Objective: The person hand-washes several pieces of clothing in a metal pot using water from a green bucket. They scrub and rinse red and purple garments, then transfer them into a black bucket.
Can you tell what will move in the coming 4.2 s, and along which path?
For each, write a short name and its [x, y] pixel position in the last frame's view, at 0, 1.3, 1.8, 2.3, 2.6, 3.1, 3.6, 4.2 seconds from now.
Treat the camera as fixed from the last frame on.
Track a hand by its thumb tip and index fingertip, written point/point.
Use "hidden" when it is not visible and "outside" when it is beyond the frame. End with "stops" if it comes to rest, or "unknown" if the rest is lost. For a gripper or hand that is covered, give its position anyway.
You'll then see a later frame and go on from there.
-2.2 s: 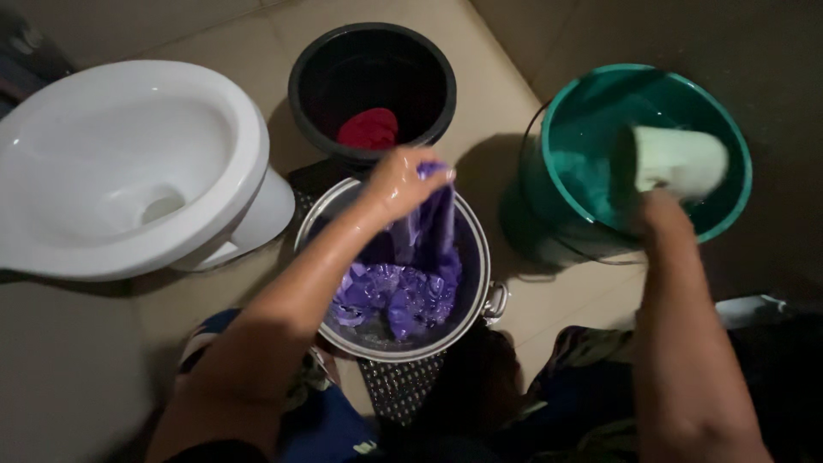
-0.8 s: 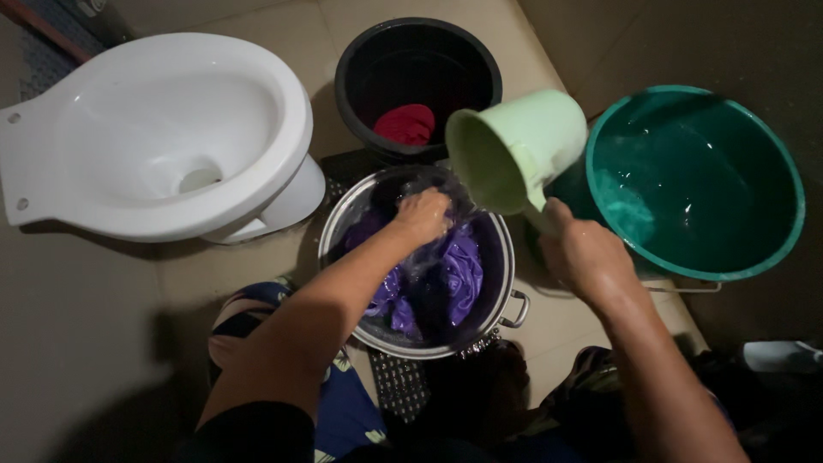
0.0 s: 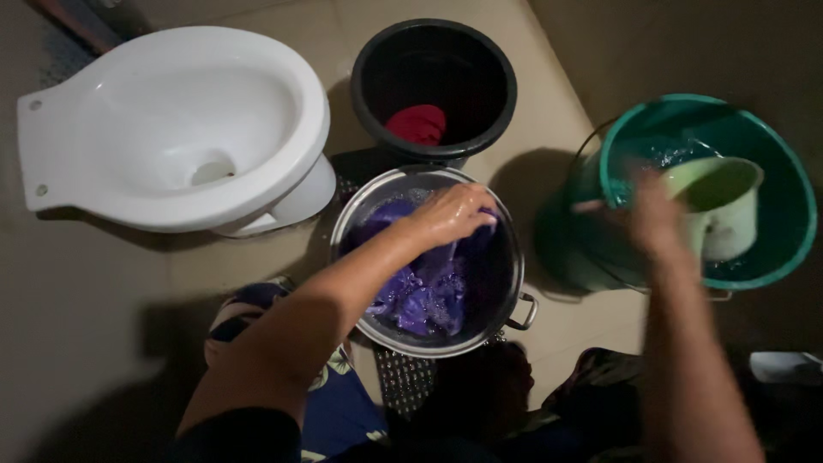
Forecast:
wet purple garment: [427, 273] [530, 193] [448, 253] [435, 281] [429, 274] [523, 182] [437, 269] [431, 264]
left hand: [493, 221]/[490, 213] [452, 246]/[460, 192] [427, 211]/[425, 167] [421, 222]/[421, 188] [420, 226]/[421, 193] [445, 220]/[455, 178] [431, 226]/[432, 185] [431, 224]/[433, 190]
right hand: [622, 177]/[606, 183] [685, 95]/[690, 97] [515, 204]/[516, 204] [452, 292]/[450, 268] [461, 259]/[470, 246] [620, 107]/[600, 114] [468, 224]/[470, 226] [460, 233]/[461, 238]

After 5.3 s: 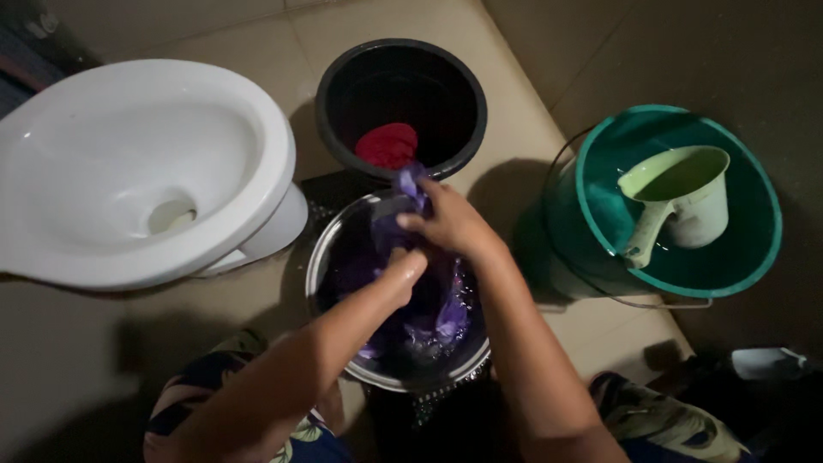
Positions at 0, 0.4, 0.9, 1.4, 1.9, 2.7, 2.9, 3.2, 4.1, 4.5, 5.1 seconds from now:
wet purple garment: [411, 264] [416, 258] [423, 258] [413, 311] [429, 281] [452, 246] [451, 242] [402, 316] [439, 299] [512, 253] [417, 311]
left hand: [430, 239]/[420, 246] [422, 198]/[433, 200] [415, 282]/[414, 274] [412, 270]/[402, 248] [446, 282]/[435, 187] [450, 241]/[458, 185] [443, 233]/[445, 175] [432, 270]/[418, 190] [435, 263]/[429, 214] [456, 271]/[455, 215] [415, 263]/[421, 215]
right hand: [404, 217]/[425, 175] [420, 274]/[451, 176] [473, 241]/[457, 169] [437, 312]/[437, 284] [479, 262]/[461, 218] [457, 260]/[482, 159] [476, 251]/[473, 161] [433, 257]/[429, 232] [472, 286]/[465, 245] [533, 285]/[578, 201] [445, 289]/[460, 265]

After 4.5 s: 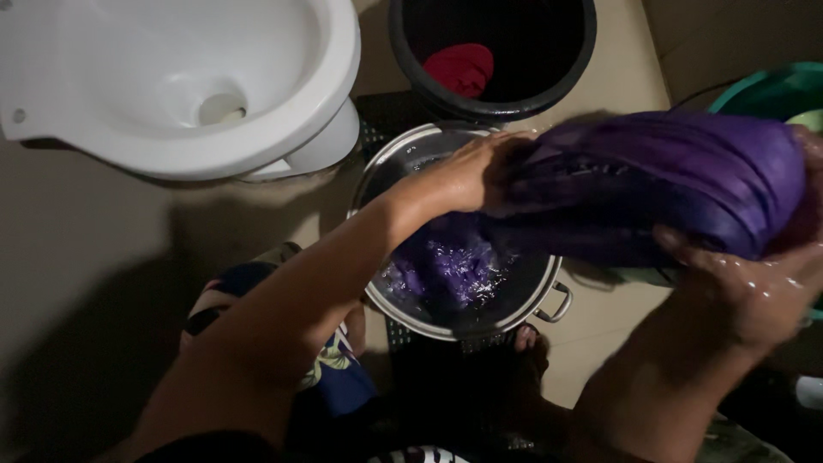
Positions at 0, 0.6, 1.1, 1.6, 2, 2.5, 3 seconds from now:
wet purple garment: [617, 193] [454, 238] [442, 232] [518, 186] [522, 179] [455, 230] [481, 224]
left hand: [527, 203]/[543, 136] [476, 185]/[496, 130] [453, 185]/[470, 139] [525, 215]/[547, 87] [489, 203]/[481, 107] [471, 192]/[472, 132] [491, 149]/[475, 150]
right hand: [661, 234]/[769, 136] [489, 222]/[511, 201] [481, 237]/[505, 218] [533, 195]/[551, 126] [569, 163]/[575, 118] [473, 264]/[473, 234] [541, 217]/[543, 166]

